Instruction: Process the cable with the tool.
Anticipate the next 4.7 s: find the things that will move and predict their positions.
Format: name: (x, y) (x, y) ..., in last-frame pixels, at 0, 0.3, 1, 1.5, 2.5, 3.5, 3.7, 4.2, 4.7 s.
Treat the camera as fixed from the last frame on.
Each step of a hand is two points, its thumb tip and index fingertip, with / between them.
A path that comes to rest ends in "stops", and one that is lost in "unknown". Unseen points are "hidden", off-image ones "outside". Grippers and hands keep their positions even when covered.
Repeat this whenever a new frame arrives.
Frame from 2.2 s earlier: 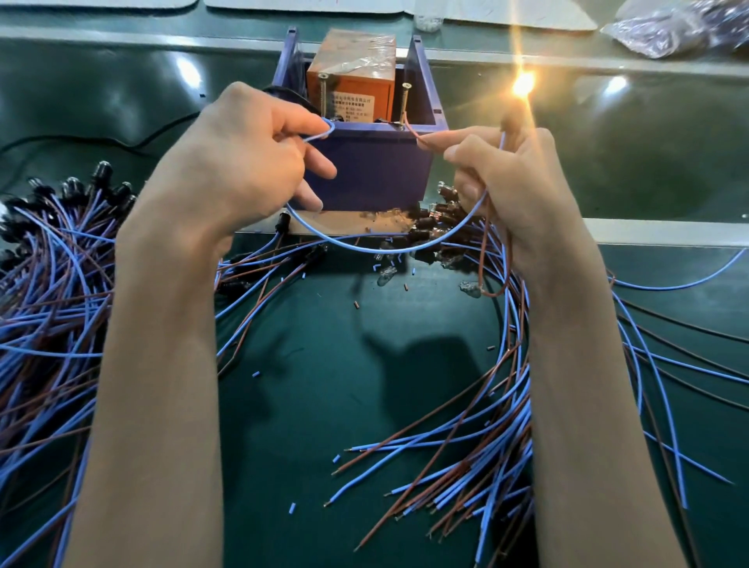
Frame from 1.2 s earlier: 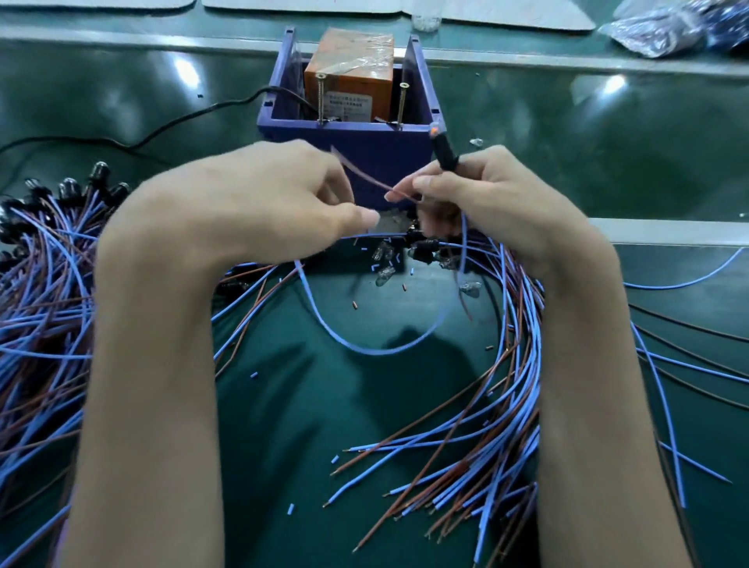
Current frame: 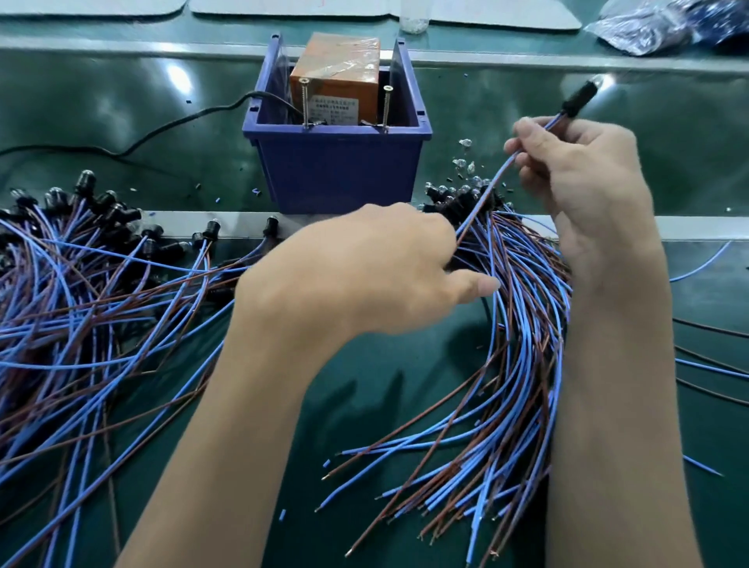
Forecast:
blue and brown cable with bulb socket: (468, 223) (545, 282) (517, 315) (515, 315) hidden hidden hidden hidden hidden
blue and brown cable with bulb socket: (280, 252) (280, 252) (280, 252) (319, 242) (405, 134) (368, 246) (372, 263) (389, 261) (387, 241)
left hand: (505, 272)/(419, 270) (595, 429)/(515, 381) (321, 262)/(304, 251) (317, 236)/(314, 238) (454, 109)/(476, 226) (354, 85)/(386, 136) (394, 114)/(411, 168) (393, 113)/(417, 156) (303, 118)/(305, 105)
right hand: (516, 124)/(516, 126) (524, 172)/(518, 175) (477, 191)/(486, 200) (469, 170)/(475, 187) (489, 57)/(420, 114) (447, 95)/(410, 119) (399, 117)/(390, 140) (422, 116)/(429, 127) (450, 126)/(440, 117)

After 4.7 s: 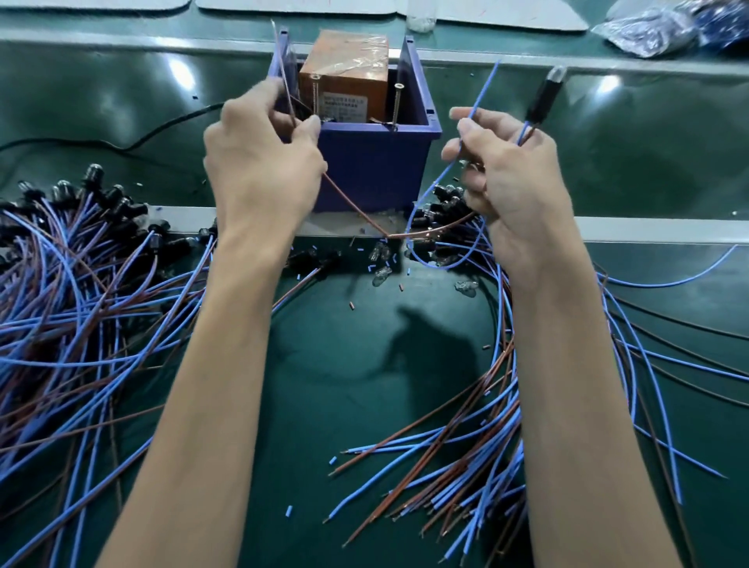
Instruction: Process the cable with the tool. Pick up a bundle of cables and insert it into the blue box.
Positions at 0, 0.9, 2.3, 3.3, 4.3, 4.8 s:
blue and brown cable with bulb socket: (407, 237) (399, 268) (397, 282) (425, 311) (544, 255) (528, 327)
blue and brown cable with bulb socket: (209, 382) (209, 382) (209, 382) (209, 382) (209, 382) (247, 342)
left hand: (316, 114)/(318, 100) (290, 160)/(331, 144) (311, 164)/(347, 146) (410, 239)/(413, 204) (508, 342)/(476, 370) (321, 280)/(303, 271)
right hand: (462, 125)/(453, 115) (422, 170)/(391, 177) (409, 168)/(381, 181) (420, 119)/(397, 201) (541, 151)/(525, 148) (483, 200)/(487, 205)

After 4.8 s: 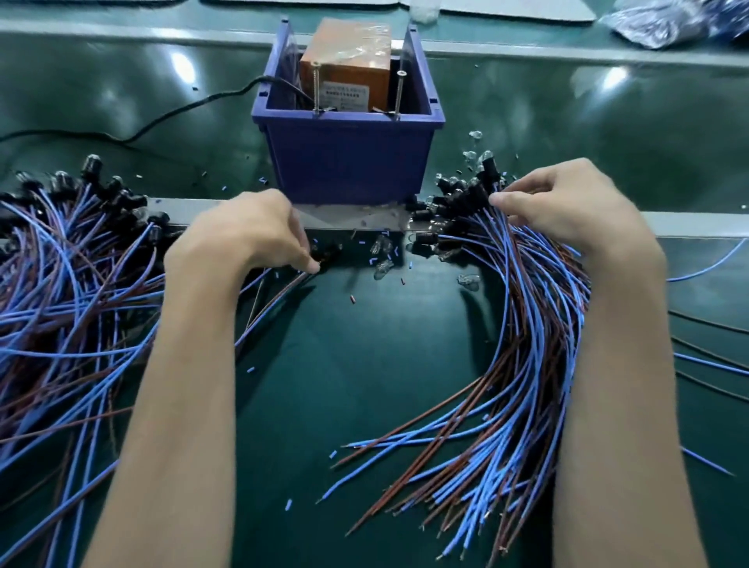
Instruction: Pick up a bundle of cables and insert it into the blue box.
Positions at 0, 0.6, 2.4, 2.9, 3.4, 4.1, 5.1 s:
blue and brown cable with bulb socket: (246, 335) (286, 309) (352, 112) (327, 80) (335, 156) (389, 278) (404, 273)
left hand: (323, 273)/(304, 265) (373, 186)/(364, 194) (489, 107)/(442, 124) unknown
right hand: (488, 193)/(492, 198) (412, 147)/(411, 200) (550, 29)/(486, 82) (554, 34)/(506, 90) (593, 55)/(541, 97) (428, 111)/(409, 137) (410, 142)/(416, 144)

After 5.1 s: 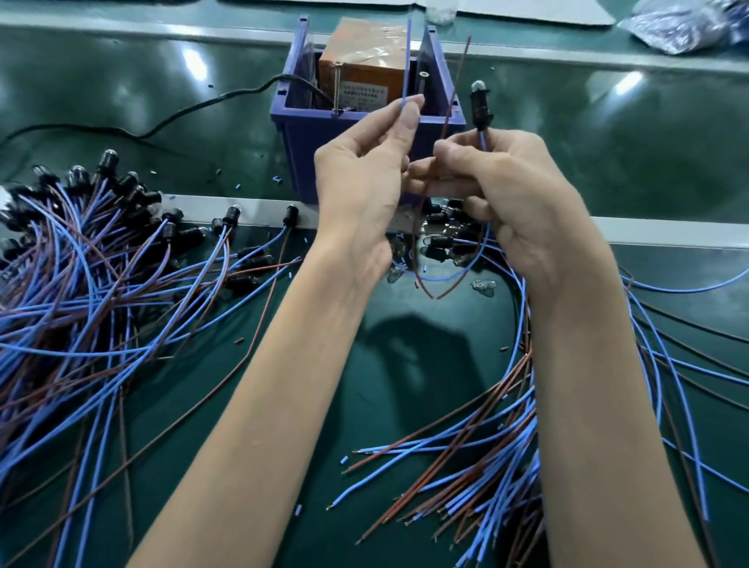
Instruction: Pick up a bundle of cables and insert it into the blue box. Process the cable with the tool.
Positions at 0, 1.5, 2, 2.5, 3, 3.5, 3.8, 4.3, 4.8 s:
blue and brown cable with bulb socket: (435, 281) (421, 237) (419, 235) (417, 240) (400, 247) (471, 210) (479, 230) (551, 313) hidden
left hand: (411, 113)/(418, 103) (280, 118)/(311, 109) (276, 115)/(311, 106) (283, 117)/(317, 109) (322, 108)/(319, 79) (491, 240)/(434, 267) (480, 271)/(449, 283) (386, 270)/(368, 252) (338, 238)/(330, 226)
right hand: (432, 144)/(438, 147) (457, 143)/(444, 136) (457, 142)/(447, 135) (457, 142)/(446, 137) (479, 109)/(441, 176) (517, 121)/(500, 122) (560, 135)/(552, 118) (526, 210)/(517, 201) (440, 169)/(443, 180)

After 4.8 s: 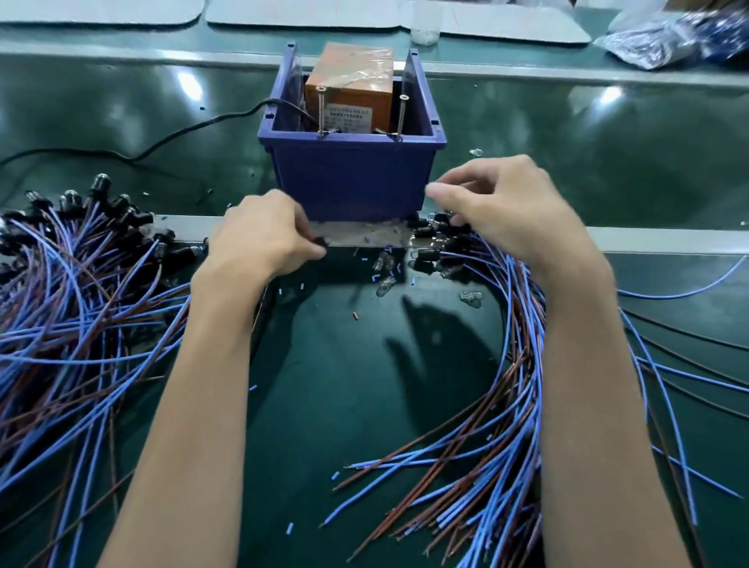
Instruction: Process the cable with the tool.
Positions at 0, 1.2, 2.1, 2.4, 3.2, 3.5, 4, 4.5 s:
blue and brown cable with bulb socket: (258, 310) (364, 193) (401, 285) (406, 289) (421, 266) (415, 253) (411, 257) (411, 263)
left hand: (327, 253)/(318, 242) (281, 156)/(313, 149) (401, 131)/(418, 180) (408, 138)/(434, 182) (306, 118)/(337, 81) (281, 127)/(290, 104) (287, 139)/(305, 130) (296, 140)/(325, 140)
right hand: (422, 185)/(426, 195) (503, 99)/(472, 125) (412, 149)/(411, 163) (402, 154)/(403, 156) (460, 137)/(446, 135) (465, 144)/(459, 137) (453, 152)/(439, 143) (450, 160)/(430, 151)

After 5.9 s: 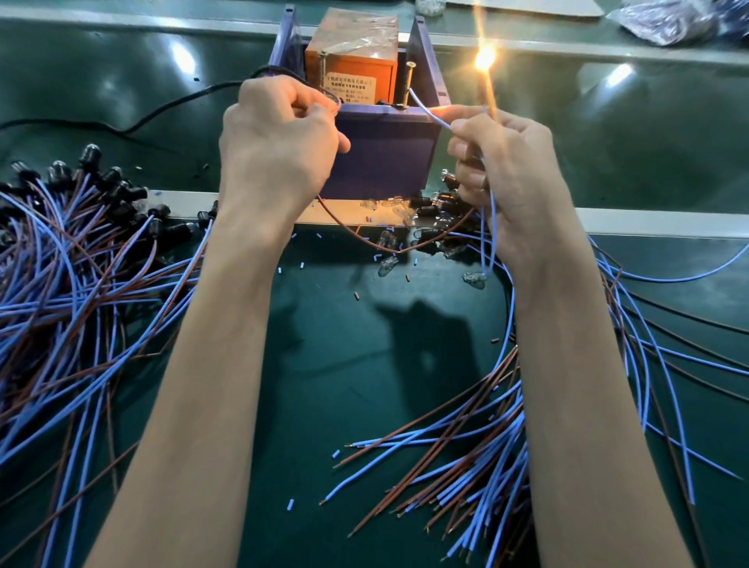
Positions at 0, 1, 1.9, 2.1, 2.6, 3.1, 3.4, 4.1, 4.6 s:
blue and brown cable with bulb socket: (415, 247) (431, 189) (529, 305) (531, 308) hidden hidden hidden hidden hidden
blue and brown cable with bulb socket: hidden hidden hidden (242, 330) (254, 305) (354, 281) (449, 137) (325, 227) (354, 124)
left hand: (311, 107)/(343, 111) (459, 212)/(412, 229) (437, 282)/(411, 269) (315, 223)/(288, 200) (308, 213)/(316, 202) (424, 158)/(422, 123) (466, 186)/(449, 180) (451, 219)/(461, 206) (426, 97)/(430, 116)
right hand: (453, 133)/(433, 122) (510, 105)/(500, 106) (495, 201)/(476, 182) (480, 206)/(484, 181) (460, 150)/(471, 164) (413, 131)/(400, 137) (447, 96)/(433, 128) (467, 71)/(444, 106) (536, 55)/(507, 94)

